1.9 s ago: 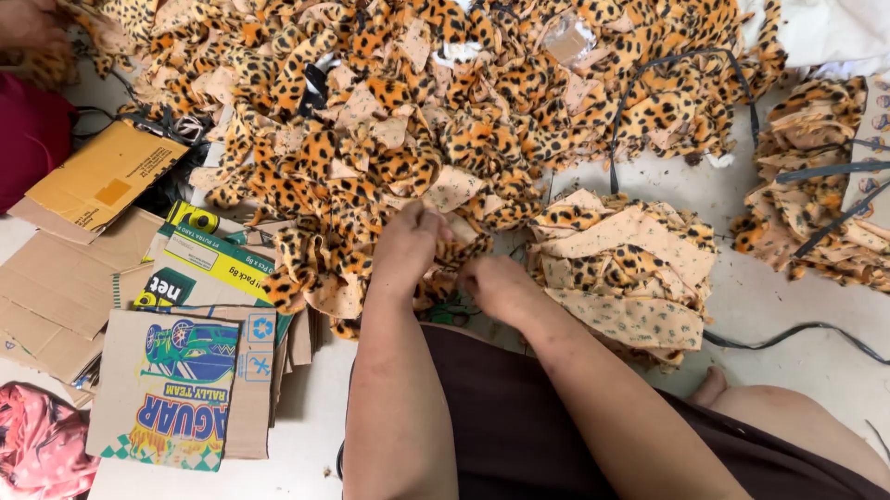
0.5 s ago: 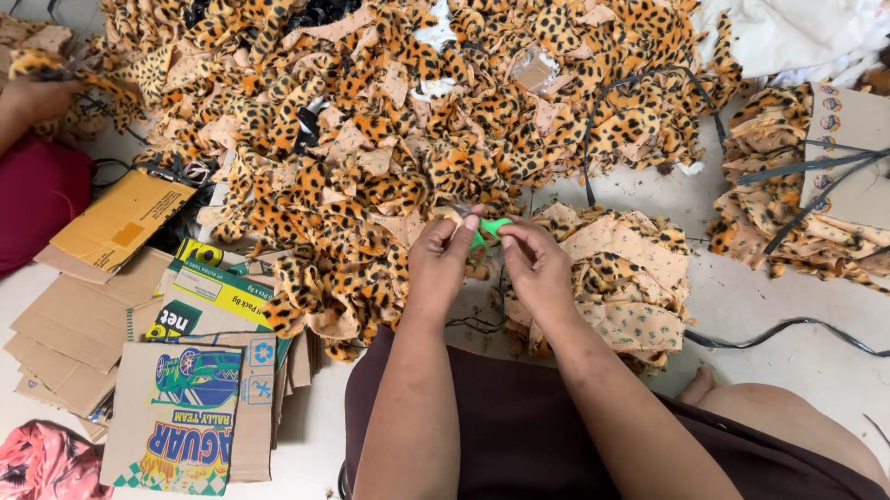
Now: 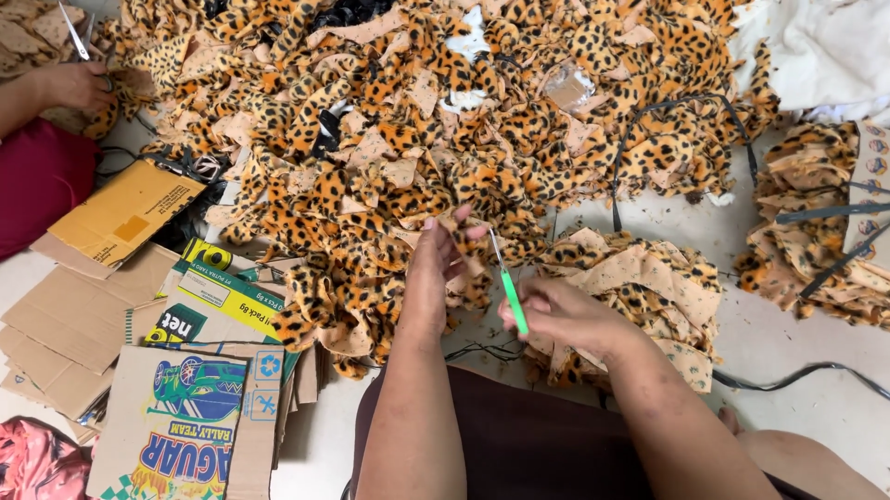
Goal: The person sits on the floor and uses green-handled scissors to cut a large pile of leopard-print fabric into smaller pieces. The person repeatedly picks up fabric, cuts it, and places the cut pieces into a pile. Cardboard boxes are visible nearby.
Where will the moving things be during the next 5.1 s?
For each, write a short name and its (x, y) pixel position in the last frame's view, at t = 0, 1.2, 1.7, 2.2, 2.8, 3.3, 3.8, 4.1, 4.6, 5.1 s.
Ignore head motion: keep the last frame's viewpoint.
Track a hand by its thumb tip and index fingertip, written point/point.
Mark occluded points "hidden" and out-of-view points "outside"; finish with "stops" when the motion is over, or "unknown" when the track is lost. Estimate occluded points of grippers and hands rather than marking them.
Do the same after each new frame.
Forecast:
green-handled scissors: (508, 282) (490, 252) (476, 319) (501, 354) (535, 378) (515, 364) stops
long leopard fabric strip with beige backing: (462, 239) (446, 204) (354, 219) (599, 265) (649, 304) (673, 331) (658, 323) (643, 327) (666, 333) (634, 325)
left hand: (429, 220)/(470, 210) (457, 194)/(482, 230) (375, 256)/(399, 256) (586, 293)/(575, 329) (623, 322)/(607, 356) (643, 353)/(617, 384) (603, 322)/(579, 323) (575, 312)/(568, 327) (643, 340)/(644, 300) (642, 337)/(635, 295)
right hand: (503, 312)/(507, 316) (480, 274)/(471, 295) (471, 341)/(473, 337) (527, 376)/(522, 362) (575, 391)/(565, 381) (639, 340)/(577, 347) (718, 324)/(719, 321) (720, 334)/(719, 325) (719, 332)/(712, 293) (644, 320)/(665, 284)

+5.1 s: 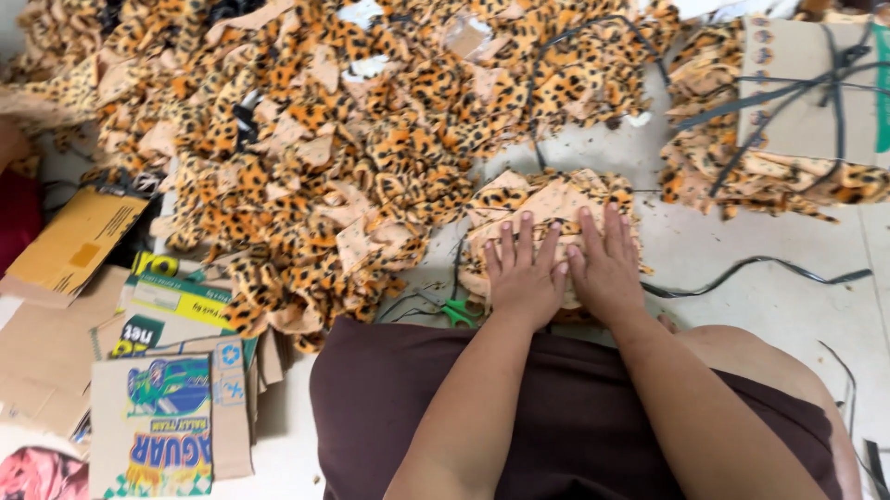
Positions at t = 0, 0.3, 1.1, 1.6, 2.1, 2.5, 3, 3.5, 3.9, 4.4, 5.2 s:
green-handled scissors: (448, 308) (448, 308) (432, 296) (368, 278) (327, 281) (322, 264) (311, 254) (540, 242) (654, 246) (534, 196) (495, 144)
wide leopard fabric scrap: hidden hidden (207, 223) (261, 239) (278, 238) (274, 236) (258, 262) (431, 233) (608, 246) (523, 246) (507, 212)
left hand: (565, 265)/(556, 228) (429, 235)/(432, 228) (184, 236)/(184, 228) (226, 244)/(236, 232) (248, 253)/(254, 242) (254, 264)/(235, 261) (254, 269)/(226, 276) (429, 252)/(440, 244) (605, 283)/(624, 262) (443, 216)/(457, 198) (490, 214)/(481, 230)
right hand: (567, 249)/(583, 211) (524, 263)/(518, 260) (450, 312)/(460, 298) (366, 313)/(361, 308) (336, 291)/(332, 326) (320, 277)/(327, 296) (311, 279)/(316, 290) (520, 271)/(511, 253) (620, 261)/(644, 253) (547, 219)/(529, 192) (512, 165)/(505, 136)

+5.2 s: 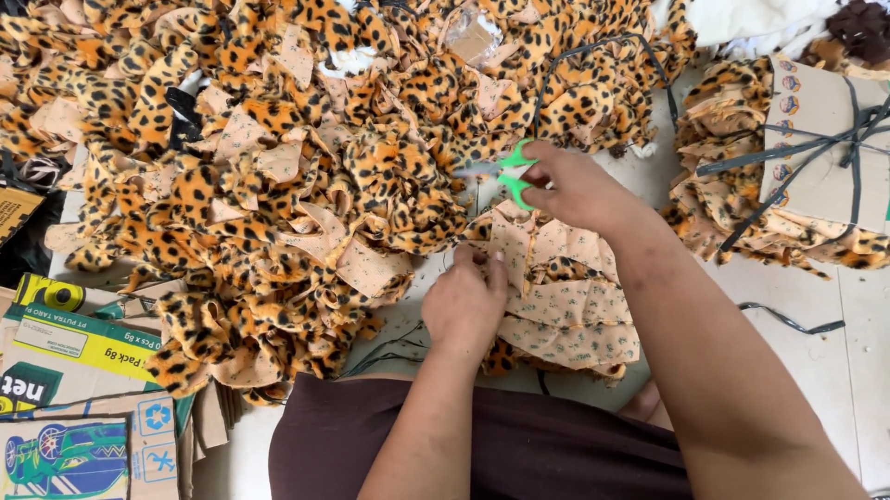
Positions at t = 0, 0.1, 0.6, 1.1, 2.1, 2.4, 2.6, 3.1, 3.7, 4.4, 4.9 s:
green-handled scissors: (508, 171) (537, 164) (565, 227) (466, 278) (325, 346) (360, 318) (366, 292) (354, 270) (351, 233) (274, 194) (373, 250)
tapered leopard fabric scrap: hidden hidden hidden (282, 213) (256, 292) (324, 262) (298, 243) (287, 243) (323, 277) (317, 256) (322, 237)
left hand: (498, 254)/(482, 266) (491, 254)/(478, 248) (488, 258)/(471, 230) (275, 210)/(276, 219) (241, 313)/(265, 300) (290, 248)/(304, 243) (311, 246)/(326, 235) (284, 248)/(288, 200) (249, 259)/(270, 215) (330, 261)/(320, 241) (331, 258)/(322, 245)
right hand: (525, 198)/(517, 161) (542, 195)/(547, 166) (531, 260)/(539, 227) (440, 326)/(438, 302) (315, 389)/(339, 396) (383, 337)/(373, 374) (386, 301)/(381, 350) (357, 295)/(365, 321) (338, 269)/(341, 278) (274, 244)/(312, 248) (361, 286)/(387, 292)

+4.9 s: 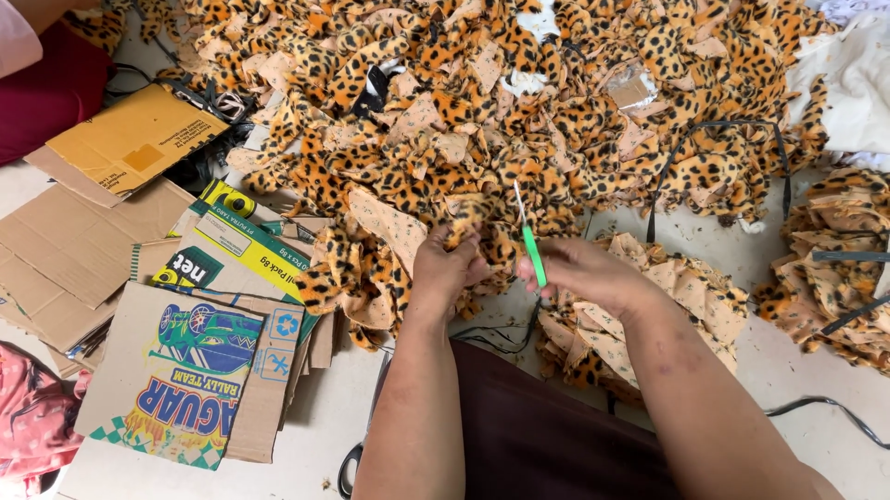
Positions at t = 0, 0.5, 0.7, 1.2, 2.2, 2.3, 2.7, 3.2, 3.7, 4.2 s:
green-handled scissors: (528, 236) (523, 280) (518, 291) (491, 271) (479, 258) (481, 249) (535, 222) (533, 128) (491, 216) (548, 181)
tapered leopard fabric scrap: (466, 218) (460, 219) (451, 222) (464, 232) (445, 229) (451, 229) (444, 219) (441, 220) (465, 222) (457, 212)
left hand: (473, 236)/(457, 226) (458, 231)/(465, 235) (453, 220)/(462, 229) (441, 209)/(473, 216) (454, 238)/(449, 238) (461, 239)/(458, 233) (424, 215)/(455, 247) (479, 210)/(463, 189) (457, 246)/(443, 206) (441, 209)/(450, 222)
right hand: (519, 261)/(520, 277) (521, 301)/(509, 328) (511, 312)/(509, 337) (497, 280)/(474, 315) (472, 266)/(462, 290) (477, 254)/(463, 280) (528, 236)/(500, 256) (516, 153)/(500, 186) (472, 234)/(479, 245) (531, 196)/(507, 219)

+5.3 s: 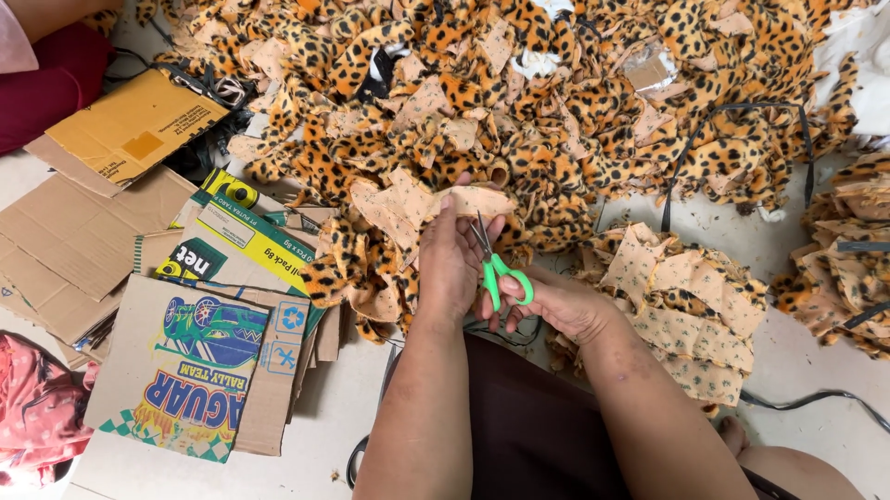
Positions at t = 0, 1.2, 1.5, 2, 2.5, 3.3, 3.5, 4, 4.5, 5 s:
green-handled scissors: (492, 264) (502, 242) (507, 235) (509, 254) (505, 247) (509, 236) (501, 242) (512, 233) (668, 283) (794, 347)
tapered leopard fabric scrap: (466, 203) (459, 214) (460, 213) (466, 202) (464, 210) (465, 214) (458, 214) (437, 211) (461, 231) (693, 359)
left hand: (442, 183)/(468, 207) (485, 221)/(494, 262) (485, 218)/(495, 263) (466, 195)/(485, 229) (480, 211)/(491, 245) (487, 214)/(502, 258) (479, 214)/(494, 260) (483, 212)/(506, 258) (559, 259)/(553, 303) (739, 420)/(696, 436)
right hand: (497, 280)/(483, 310) (493, 254)/(478, 272) (499, 253)/(493, 272) (505, 270)/(494, 297) (502, 266)/(495, 291) (505, 247)/(485, 269) (495, 259)/(487, 278) (511, 244)/(491, 273) (648, 308)/(611, 307) (828, 362)/(723, 323)

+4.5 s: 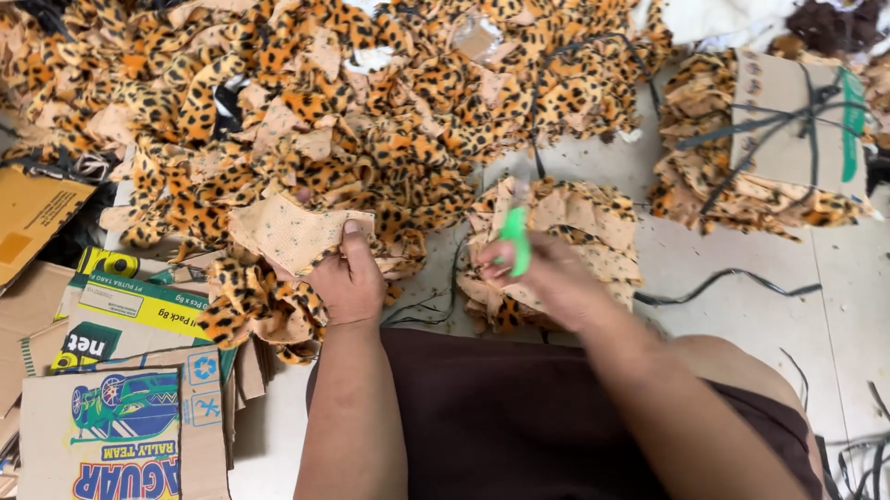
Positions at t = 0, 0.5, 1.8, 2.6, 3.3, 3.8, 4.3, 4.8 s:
green-handled scissors: (516, 222) (639, 244) (599, 222) (590, 235) (573, 201) (415, 120) (360, 94) (431, 129)
tapered leopard fabric scrap: (320, 232) (563, 282) (527, 219) (525, 207) (525, 207) (525, 207) hidden hidden
pointed leopard fabric scrap: hidden hidden hidden hidden hidden hidden (329, 119) (387, 157)
left hand: (412, 230)/(426, 271) (598, 321)/(578, 347) (535, 263)/(512, 226) (552, 241)/(553, 210) (405, 225)/(411, 241) (364, 162)/(357, 125) (341, 170)/(338, 150) (344, 145)/(363, 143)
right hand: (499, 249)/(482, 258) (663, 247)/(584, 242) (579, 231)/(568, 233) (562, 253)/(573, 227) (545, 223)/(540, 209) (386, 130)/(392, 136) (338, 107)/(352, 121) (427, 140)/(418, 165)

